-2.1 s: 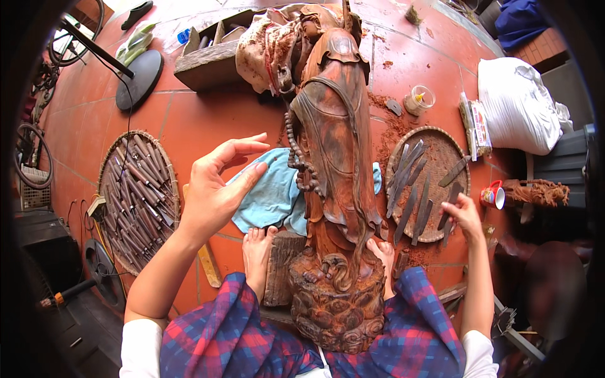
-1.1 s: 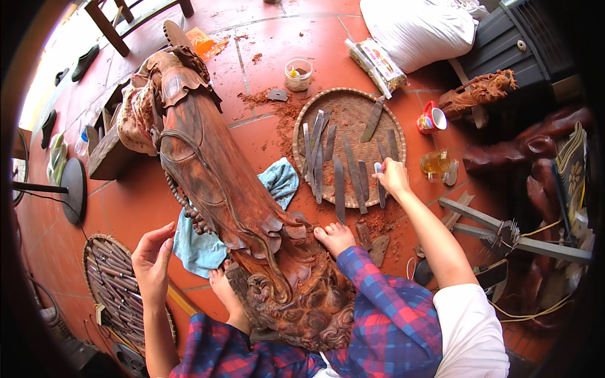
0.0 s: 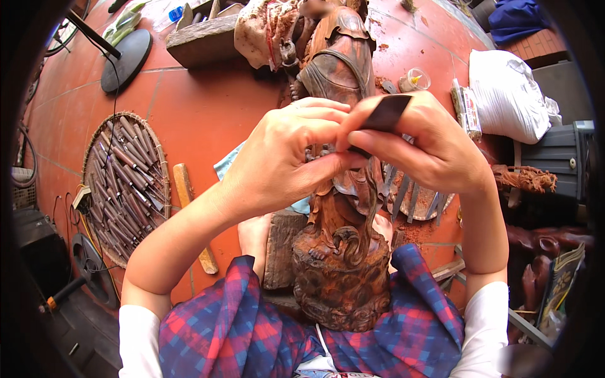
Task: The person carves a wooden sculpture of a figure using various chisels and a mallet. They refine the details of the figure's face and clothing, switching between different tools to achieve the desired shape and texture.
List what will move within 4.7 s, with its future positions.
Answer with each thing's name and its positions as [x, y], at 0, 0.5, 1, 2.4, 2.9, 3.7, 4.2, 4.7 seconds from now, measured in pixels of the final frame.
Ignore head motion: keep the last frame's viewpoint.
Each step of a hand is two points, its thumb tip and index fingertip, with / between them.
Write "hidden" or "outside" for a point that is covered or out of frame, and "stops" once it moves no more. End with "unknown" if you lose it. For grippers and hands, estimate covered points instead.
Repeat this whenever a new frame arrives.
wide flat steel scraper blade: [380, 121] [354, 144] [333, 153] hidden hidden hidden [336, 130] [334, 136]
left hand: [355, 168]/[358, 144] [342, 168]/[337, 161] [350, 166]/[341, 123] [361, 156]/[339, 133] [362, 159]/[342, 135] [353, 142]/[344, 107] [350, 143]/[346, 108] [345, 146]/[345, 117]
right hand: [357, 133]/[354, 139] [334, 89]/[323, 118] [332, 98]/[319, 116] [328, 92]/[314, 114] [328, 105]/[316, 126] [343, 77]/[323, 87] [343, 80]/[326, 88] [340, 89]/[323, 96]

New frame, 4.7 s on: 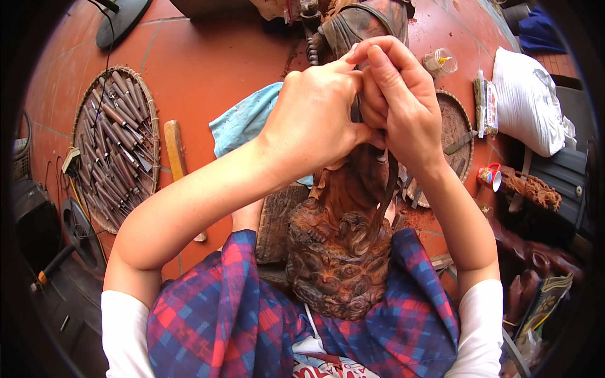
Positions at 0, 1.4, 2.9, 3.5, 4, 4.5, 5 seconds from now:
wide flat steel scraper blade: [356, 106] hidden hidden hidden hidden [413, 23] [503, 112]
left hand: [368, 120]/[373, 85] [381, 126]/[367, 96] [374, 140]/[368, 90] [372, 133]/[360, 99] [361, 117]/[354, 94] [407, 79]/[400, 69] [354, 20]/[349, 40]
right hand: [378, 48]/[355, 54] [378, 39]/[338, 53] [364, 40]/[331, 34] [353, 56]/[316, 56] [346, 45]/[313, 45] [475, 51]/outside [467, 91]/[469, 51]

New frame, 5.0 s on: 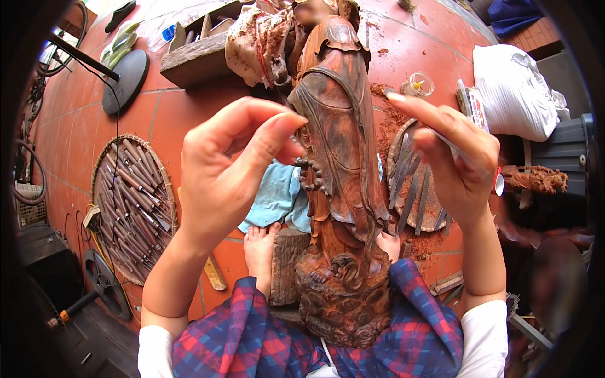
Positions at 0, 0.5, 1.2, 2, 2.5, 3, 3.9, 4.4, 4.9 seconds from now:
wide flat steel scraper blade: [444, 142] [411, 213] [343, 231] [343, 234] [343, 208] [337, 198] [343, 198] [356, 213] [351, 202]
left hand: [287, 116]/[296, 123] [331, 233]/[334, 206] [335, 214]/[335, 200] [333, 220]/[337, 209] [326, 208]/[343, 183] [325, 208]/[339, 172] [323, 206]/[339, 178] [335, 218]/[350, 192] [328, 211]/[346, 181]
right hand: [407, 133]/[398, 97] [398, 223]/[385, 214] [307, 289]/[332, 269] [311, 291]/[336, 276] [314, 278]/[333, 257] [308, 267]/[332, 248] [323, 251]/[353, 243] [336, 264]/[366, 257] [326, 261]/[356, 253]

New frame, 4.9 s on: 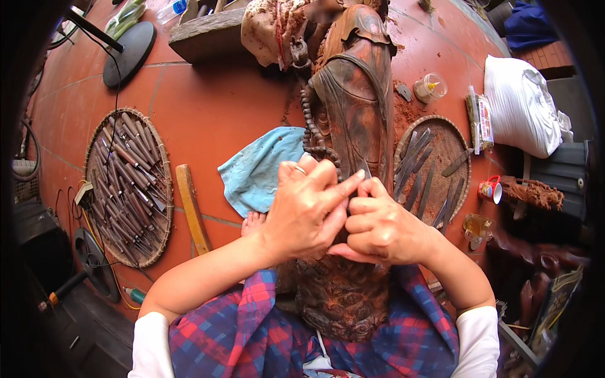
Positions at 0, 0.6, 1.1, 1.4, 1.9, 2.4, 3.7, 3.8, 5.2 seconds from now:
wide flat steel scraper blade: [366, 197] [361, 188] [363, 189] [361, 189] [367, 206] [369, 208] [353, 194] [354, 193] hidden
left hand: [341, 203]/[363, 174] [336, 198]/[351, 169] [339, 201]/[354, 173] [338, 201]/[354, 173] [344, 218]/[357, 194] [347, 225]/[362, 200] [360, 214]/[354, 190] [360, 209]/[353, 187] [366, 195]/[356, 183]
right hand: [336, 254]/[366, 248] [331, 249]/[358, 239] [331, 250]/[360, 240] [330, 255]/[359, 242] [341, 266]/[373, 254] [348, 271]/[378, 259] [296, 262]/[307, 247] [296, 254]/[305, 241] [299, 228]/[317, 221]

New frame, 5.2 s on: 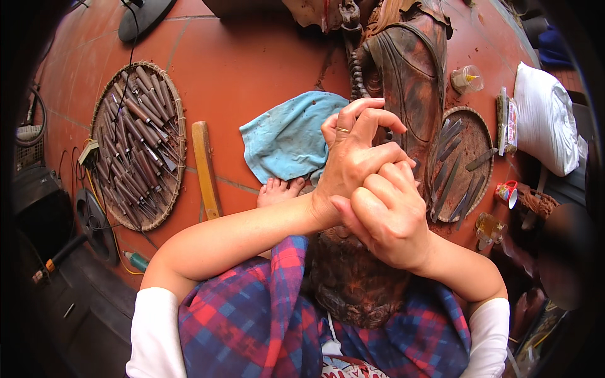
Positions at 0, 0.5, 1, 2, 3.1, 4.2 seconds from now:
wide flat steel scraper blade: hidden [405, 154] [403, 141] [398, 147] [388, 142] [384, 144]
left hand: [409, 175]/[401, 160] [401, 168]/[395, 148] [396, 157]/[389, 141] [393, 171]/[385, 92] [375, 146]/[375, 57] [360, 147]/[375, 66]
right hand: [338, 202]/[360, 197] [322, 174]/[347, 167] [307, 151]/[333, 130] [276, 151]/[322, 138] [300, 120]/[321, 117] [290, 126]/[318, 127]

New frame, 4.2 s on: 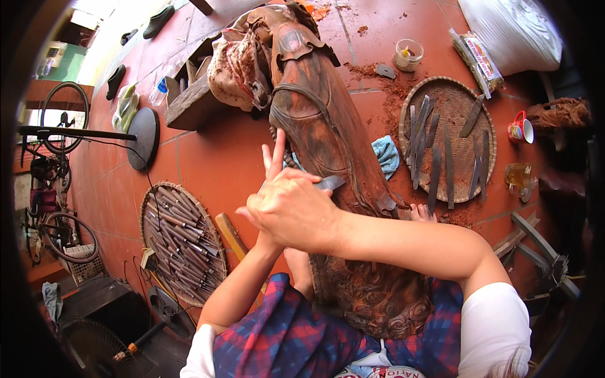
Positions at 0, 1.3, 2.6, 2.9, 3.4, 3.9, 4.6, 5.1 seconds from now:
wide flat steel scraper blade: [323, 185] [320, 186] [325, 191] [327, 186] [318, 192] [322, 201] [335, 188] [331, 204]
left hand: [318, 192]/[280, 135] [317, 197]/[295, 140] [327, 199]/[311, 175] [322, 194]/[308, 153] [317, 196]/[307, 165] [314, 199]/[295, 145] [326, 200]/[309, 156] [326, 204]/[320, 190]
right hand: [240, 214]/[263, 202] [246, 213]/[253, 194] [247, 226]/[264, 213] [249, 222]/[264, 212] [245, 220]/[253, 202] [248, 224]/[266, 213] [249, 229]/[272, 210] [264, 247]/[275, 228]

